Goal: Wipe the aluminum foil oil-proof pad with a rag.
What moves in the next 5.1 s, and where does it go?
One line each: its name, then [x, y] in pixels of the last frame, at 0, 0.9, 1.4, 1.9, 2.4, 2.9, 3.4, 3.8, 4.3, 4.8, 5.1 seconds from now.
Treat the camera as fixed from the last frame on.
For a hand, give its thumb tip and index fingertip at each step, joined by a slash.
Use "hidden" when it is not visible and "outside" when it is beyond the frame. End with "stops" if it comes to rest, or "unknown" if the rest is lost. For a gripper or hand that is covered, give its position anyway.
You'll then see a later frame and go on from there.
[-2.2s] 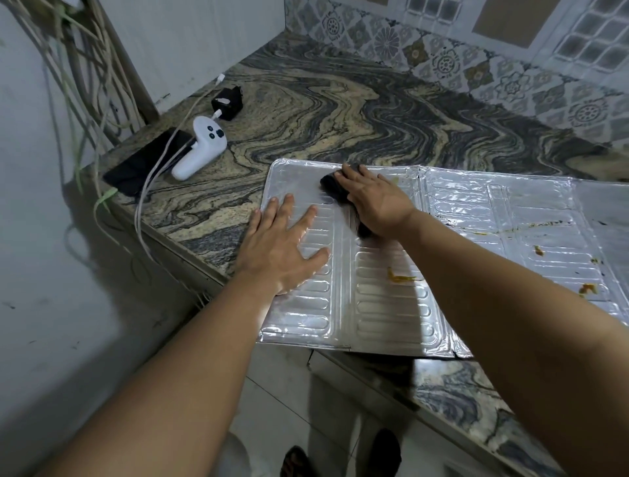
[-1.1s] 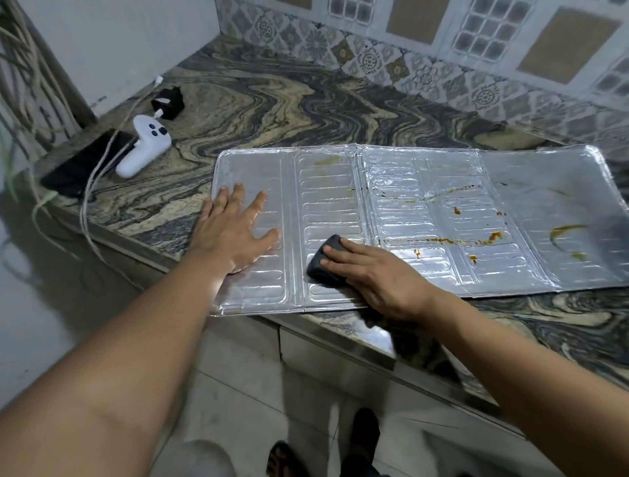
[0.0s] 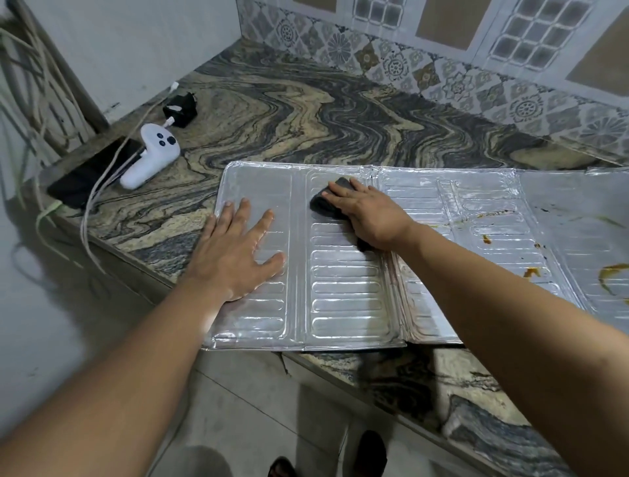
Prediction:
dark gray rag: [336, 203] [336, 186] [336, 187] [359, 188] [406, 295] [399, 241] [397, 192] [424, 198] [455, 256] [486, 293] [490, 258]
left hand: [283, 252]/[270, 204] [285, 251]/[269, 207] [378, 287]/[360, 239] [387, 294]/[370, 243] [384, 293]/[369, 242] [388, 294]/[373, 242] [392, 292]/[379, 241] [399, 294]/[379, 241] [403, 298]/[379, 242] [408, 308]/[380, 243] [406, 308]/[384, 244]
right hand: [352, 211]/[325, 192] [345, 197]/[327, 171] [340, 198]/[325, 171] [388, 198]/[354, 177] [422, 300]/[393, 284] [417, 255]/[389, 237] [423, 198]/[393, 180] [437, 211]/[412, 193] [465, 275]/[445, 253] [499, 317]/[476, 292] [507, 275]/[482, 252]

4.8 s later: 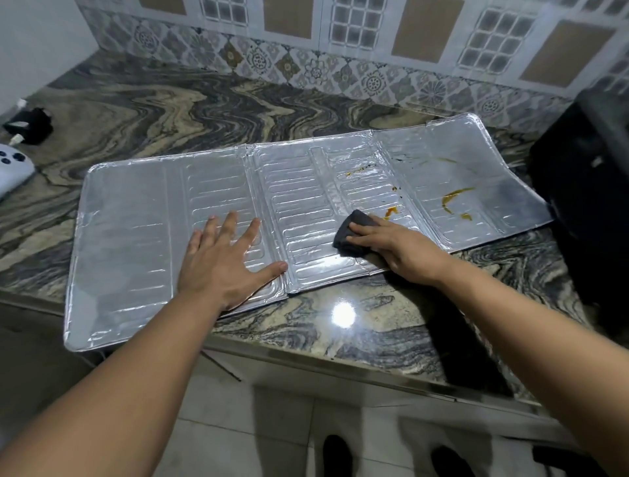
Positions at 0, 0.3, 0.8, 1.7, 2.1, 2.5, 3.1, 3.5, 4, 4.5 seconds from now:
dark gray rag: [355, 235] [359, 207] [350, 161] [395, 151] [443, 181] [476, 210] [436, 209] [422, 213] [395, 178] [402, 148]
left hand: [284, 261]/[257, 214] [283, 262]/[260, 213] [285, 258]/[263, 211] [288, 261]/[263, 213] [293, 262]/[260, 215] [315, 254]/[292, 210] [401, 234]/[381, 202] [402, 234]/[385, 200] [402, 231]/[389, 195] [404, 229]/[391, 193]
right hand: [366, 252]/[349, 237] [373, 219]/[352, 205] [351, 172]/[348, 149] [403, 150]/[394, 132] [447, 190]/[445, 169] [480, 219]/[483, 194] [437, 201]/[436, 173] [424, 218]/[411, 189] [393, 185]/[382, 157] [400, 149]/[399, 129]

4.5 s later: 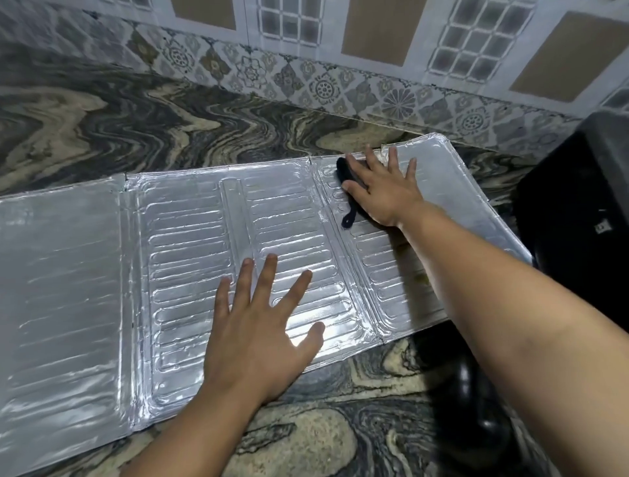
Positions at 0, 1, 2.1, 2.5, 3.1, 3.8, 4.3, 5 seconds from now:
dark gray rag: [351, 180] [418, 255] [386, 219] [384, 173] [403, 185] [455, 243] [471, 286] [464, 333]
left hand: [322, 318]/[310, 261] [323, 322]/[308, 266] [322, 324]/[314, 268] [325, 323]/[317, 267] [324, 322]/[313, 265] [324, 325]/[309, 267] [325, 327]/[310, 269] [322, 328]/[302, 302]
right hand: [346, 182]/[349, 153] [414, 260]/[426, 226] [384, 224]/[374, 199] [382, 175]/[376, 157] [403, 189]/[402, 166] [450, 251]/[454, 223] [465, 292]/[470, 260] [471, 338]/[484, 291]

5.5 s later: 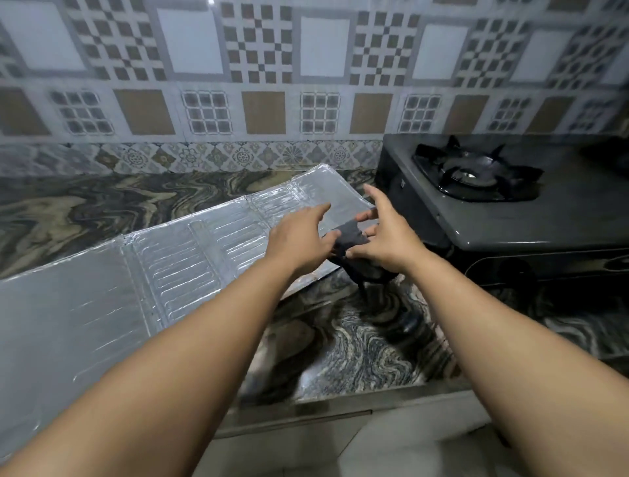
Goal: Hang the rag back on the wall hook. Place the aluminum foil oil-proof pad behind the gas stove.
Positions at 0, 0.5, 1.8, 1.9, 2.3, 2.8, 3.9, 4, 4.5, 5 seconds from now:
dark gray rag: [352, 246] [366, 207] [376, 72] [369, 58] [340, 2] outside outside stops
left hand: [338, 230]/[327, 205] [359, 165]/[355, 166] [353, 34]/[367, 30] [350, 22]/[362, 15] outside outside outside outside [220, 67]/[213, 40] [102, 186]/[85, 163]
right hand: [347, 255]/[364, 187] [349, 201]/[357, 137] [420, 38]/[392, 28] [412, 23]/[386, 12] outside outside outside outside [300, 65]/[298, 36] [222, 167]/[217, 141]

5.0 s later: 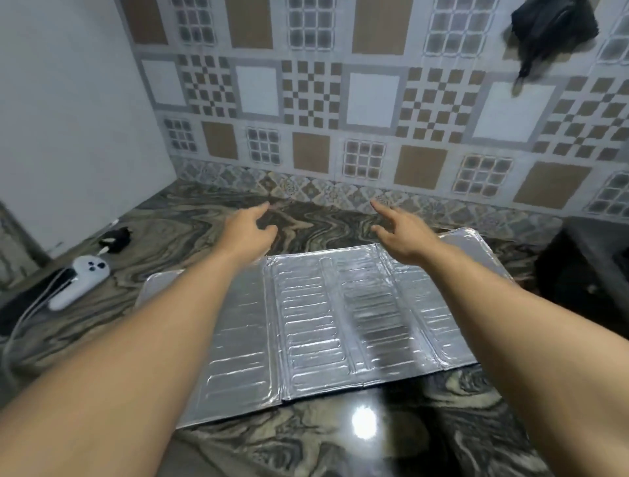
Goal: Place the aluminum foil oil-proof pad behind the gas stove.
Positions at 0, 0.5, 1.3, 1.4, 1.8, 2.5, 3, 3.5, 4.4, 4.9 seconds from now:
silver folding aluminum foil pad: [340, 313] [340, 313] [342, 315] [343, 314] [339, 308] [328, 247] [377, 169] [454, 136] [496, 139] [612, 157]
left hand: [274, 225]/[266, 201] [253, 275]/[246, 255] [229, 267]/[242, 256] [227, 262]/[237, 256] [216, 244]/[222, 241] [186, 182]/[184, 167] [216, 121]/[224, 107] [270, 107]/[270, 93] [340, 102]/[339, 93] [443, 119]/[447, 108]
right hand: [374, 225]/[375, 197] [356, 262]/[342, 236] [380, 251]/[362, 243] [386, 248]/[367, 238] [389, 237]/[393, 229] [440, 153]/[431, 141] [528, 113]/[505, 96] [569, 64]/[533, 50] [607, 64]/[576, 62] outside

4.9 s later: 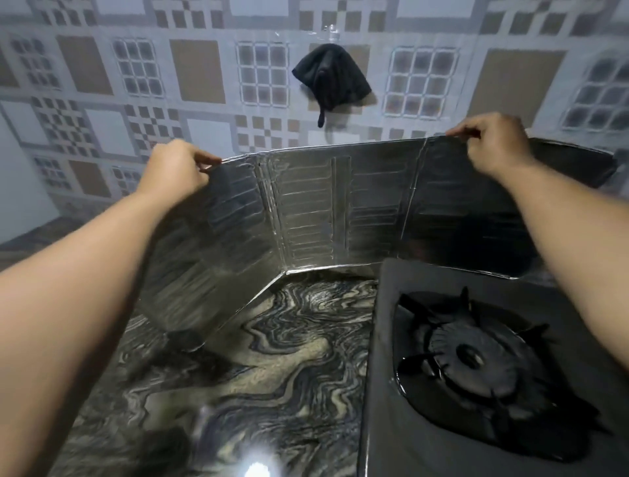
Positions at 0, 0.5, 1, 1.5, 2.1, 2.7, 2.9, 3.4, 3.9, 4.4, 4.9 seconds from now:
silver folding aluminum foil pad: [340, 208] [425, 218] [468, 227] [476, 237] [477, 237] [462, 227] [463, 234] [468, 235] [470, 239] [477, 234] [458, 234]
left hand: [197, 170]/[212, 158] [310, 171]/[317, 162] [359, 182]/[369, 180] [381, 193]/[385, 186] [383, 197]/[375, 196] [391, 194]/[381, 197] [399, 199]/[392, 185] [391, 189]/[385, 180] [391, 191]/[387, 193] [389, 205]/[380, 205] [385, 209]/[377, 215]
right hand: [473, 139]/[447, 132] [574, 157]/[544, 149] [624, 171]/[589, 163] [616, 190]/[592, 183] [628, 192]/[596, 181] [601, 183]/[568, 171] [601, 195]/[570, 185] [590, 196]/[572, 193] [593, 248]/[579, 218] outside outside/[600, 186]

